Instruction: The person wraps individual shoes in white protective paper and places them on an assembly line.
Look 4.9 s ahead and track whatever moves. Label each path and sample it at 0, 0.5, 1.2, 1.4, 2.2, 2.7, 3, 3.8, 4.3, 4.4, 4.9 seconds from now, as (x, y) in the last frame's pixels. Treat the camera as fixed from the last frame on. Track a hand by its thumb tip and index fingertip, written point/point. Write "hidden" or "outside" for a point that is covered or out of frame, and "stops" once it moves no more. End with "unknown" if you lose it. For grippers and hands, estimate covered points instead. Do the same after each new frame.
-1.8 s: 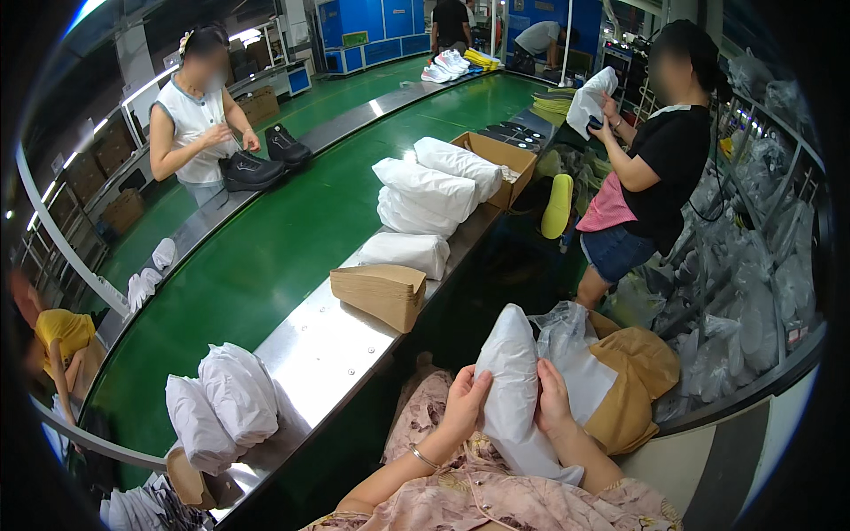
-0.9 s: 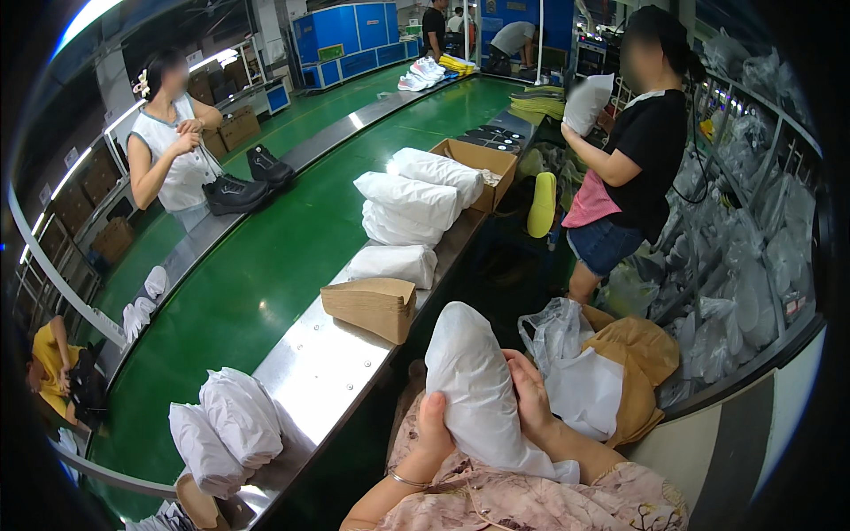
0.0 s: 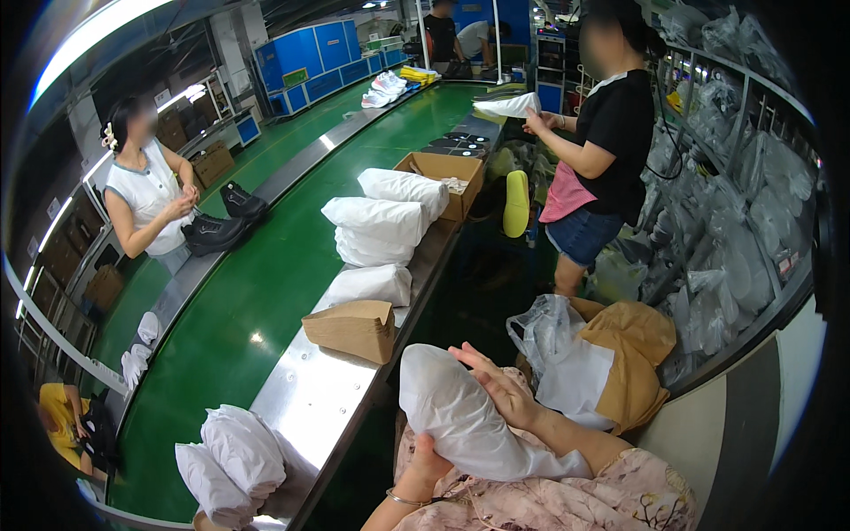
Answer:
white paper-wrapped shoe form: (458, 414) (438, 400) (418, 386) (415, 386) (409, 386) (399, 386) (403, 390) (418, 412) (419, 395) (408, 388) (430, 377)
left hand: (424, 436)/(455, 401) (435, 425)/(443, 390) (421, 404)/(435, 373) (416, 404)/(431, 370) (390, 404)/(420, 364) (400, 408)/(429, 359) (407, 416)/(433, 367) (398, 453)/(444, 370) (437, 431)/(442, 378) (419, 422)/(431, 379) (411, 418)/(362, 383)
right hand: (485, 379)/(456, 367) (506, 406)/(479, 362) (471, 444)/(502, 364) (468, 435)/(500, 360) (492, 410)/(485, 394) (470, 404)/(471, 378) (500, 394)/(468, 378) (512, 440)/(466, 416) (481, 386)/(456, 392) (481, 369)/(456, 375) (465, 430)/(513, 371)

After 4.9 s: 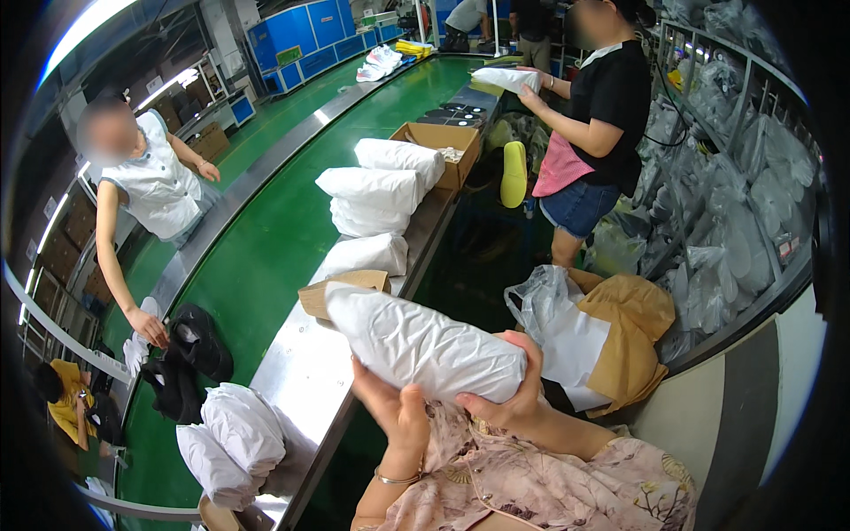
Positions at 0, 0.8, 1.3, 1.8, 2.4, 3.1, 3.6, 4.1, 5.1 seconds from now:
white paper-wrapped shoe form: (425, 345) (412, 394) (405, 412) (310, 439) (185, 475) (209, 464) stops
white paper-wrapped shoe form: hidden hidden (261, 380) (261, 380) (261, 380) (261, 380) (261, 380) (285, 336) (331, 271)
left hand: (407, 387)/(357, 353) (327, 370)/(365, 339) (312, 384)/(358, 361) outside outside/(175, 517) (204, 517)/(189, 484) outside outside outside/(243, 525)
right hand: (461, 400)/(509, 339) (439, 435)/(475, 375) (453, 453)/(459, 376) (349, 479)/(340, 416) (223, 519)/(195, 465) (295, 428)/(279, 404) (313, 352)/(302, 318) (347, 347)/(351, 310) (418, 262)/(394, 270)

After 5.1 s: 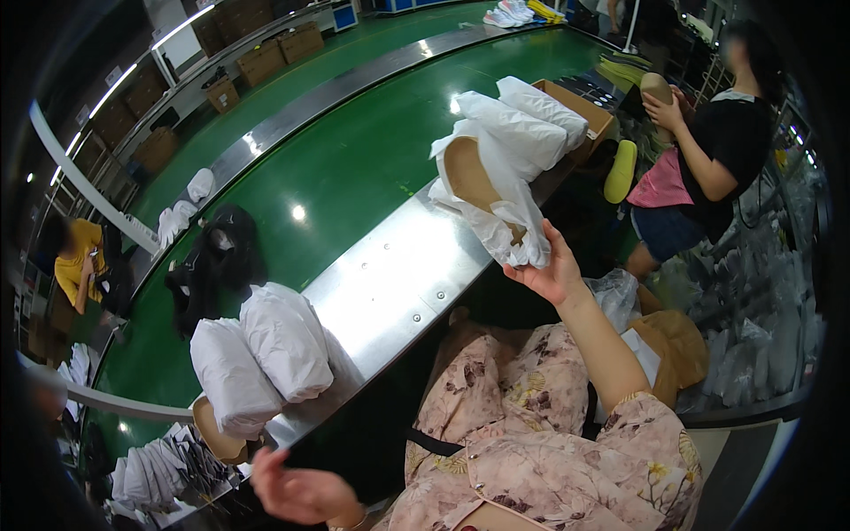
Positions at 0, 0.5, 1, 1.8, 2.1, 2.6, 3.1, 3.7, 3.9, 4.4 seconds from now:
white paper-wrapped shoe form: (491, 199) (502, 203) (496, 159) (486, 69) (450, 128) (418, 214) (422, 236) (416, 243) (417, 239) (423, 237)
white paper-wrapped shoe form: (515, 127) (515, 127) (515, 127) (515, 127) (515, 127) (515, 127) (512, 122) (557, 88) (548, 104) (548, 105)
left hand: (288, 490)/(265, 468) (378, 399)/(368, 379) (372, 398)/(363, 383) (386, 378)/(377, 364) (416, 319)/(405, 299) (398, 239)/(409, 229) (402, 260)/(410, 253) (396, 265)/(404, 258) (397, 263)/(405, 256) (406, 259)/(415, 252)
right hand: (549, 221)/(518, 220) (567, 226)/(532, 223) (525, 189)/(543, 161) (538, 121)/(573, 73) (495, 187)/(522, 135) (537, 157)/(568, 138) (531, 159)/(558, 139) (574, 125)/(599, 114) (564, 125)/(589, 111) (567, 132)/(586, 118)

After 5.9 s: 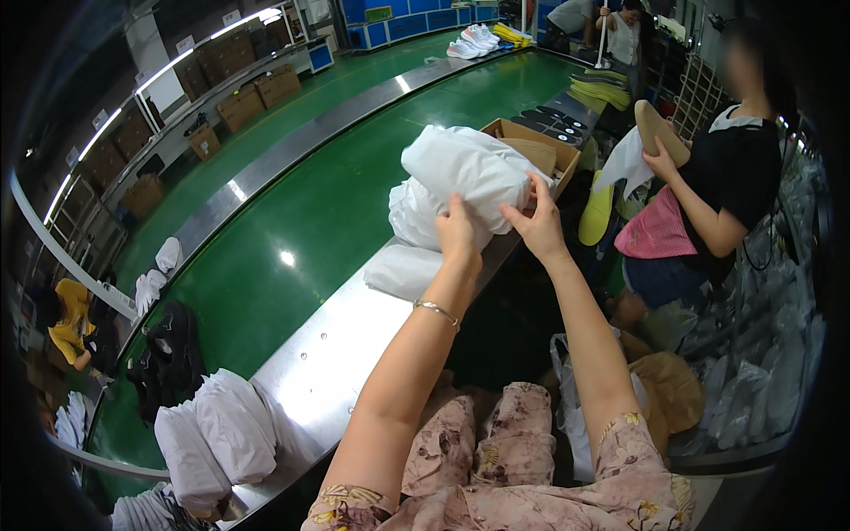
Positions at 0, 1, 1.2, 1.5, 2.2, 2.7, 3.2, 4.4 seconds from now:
white paper-wrapped shoe form: (471, 170) (446, 202) stops
white paper-wrapped shoe form: (401, 271) (418, 275) (410, 286) (418, 283) (510, 156) (500, 164) (511, 156) (456, 245)
left hand: (451, 192)/(457, 204) (382, 258)/(367, 259) (381, 268)/(368, 264) (379, 262)/(369, 248) (398, 355)/(389, 342) (404, 360)/(393, 348) (406, 362)/(394, 349) (418, 352)/(406, 330)
right hand: (499, 209)/(522, 176) (444, 301)/(472, 262) (446, 312)/(466, 270) (453, 322)/(473, 274) (533, 188)/(556, 157) (535, 192)/(555, 163) (542, 185)/(562, 161) (560, 269)/(524, 255)

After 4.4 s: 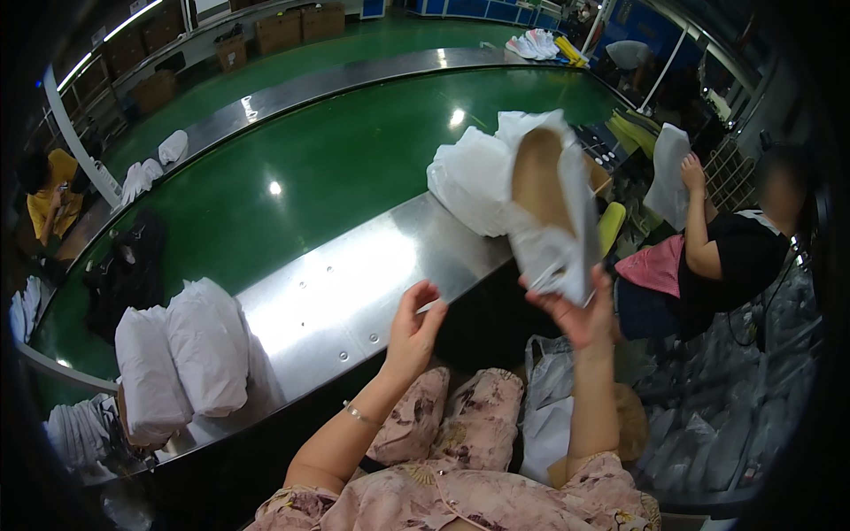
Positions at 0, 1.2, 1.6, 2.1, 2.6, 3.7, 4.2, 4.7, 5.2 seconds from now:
white paper-wrapped shoe form: (551, 212) (441, 364) (432, 360) (436, 364) (446, 372) (429, 238) (442, 234) stops
brown cardboard shoe form: hidden (137, 417) (137, 417) (137, 417) (137, 417) (137, 417) (137, 417) (138, 411) (147, 402)
left hand: (441, 309)/(430, 284) (398, 419)/(418, 377) (397, 410)/(417, 365) (394, 408)/(421, 365) (395, 416)/(427, 378) (395, 288)/(392, 280) (343, 429)/(312, 405) (158, 424)/(144, 421) (169, 484)/(164, 460)
right hand: (599, 269)/(564, 248) (488, 309)/(481, 308) (453, 407)/(445, 397) (441, 415)/(433, 404) (479, 304)/(483, 305) (435, 288)/(471, 256) (469, 265)/(500, 237) (263, 417)/(243, 418) (265, 473)/(251, 402)

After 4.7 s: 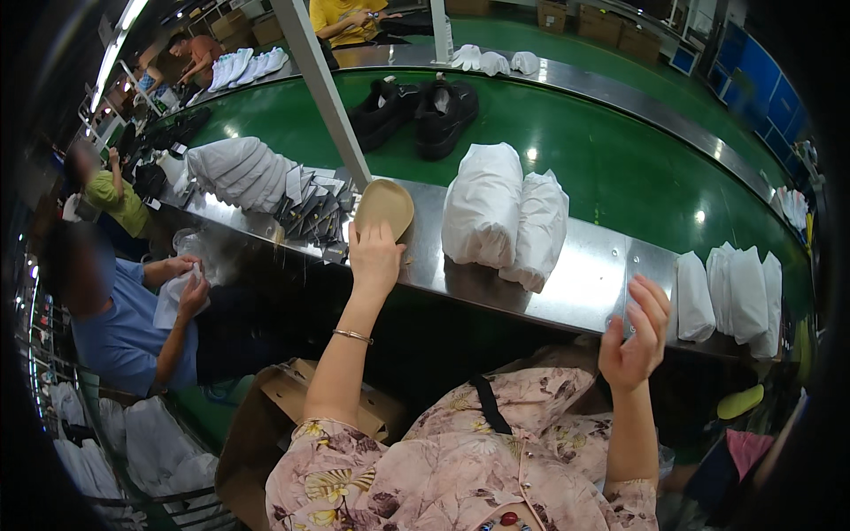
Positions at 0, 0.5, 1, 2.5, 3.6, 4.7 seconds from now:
brown cardboard shoe form: (384, 212) (515, 224) (636, 410) (620, 451) (592, 433) hidden
white wrapping paper sheet: hidden hidden (640, 507) (627, 513) (596, 482) (579, 486)
left hand: (397, 238)/(386, 224) (452, 296)/(474, 275) (622, 387)/(624, 394) (632, 433)/(625, 434) (569, 435)/(568, 431) (597, 442)/(600, 431)
right hand: (626, 313)/(636, 303) (582, 353)/(613, 298) (631, 435)/(656, 415) (609, 506)/(605, 508) (548, 468)/(550, 469) (603, 481)/(610, 477)

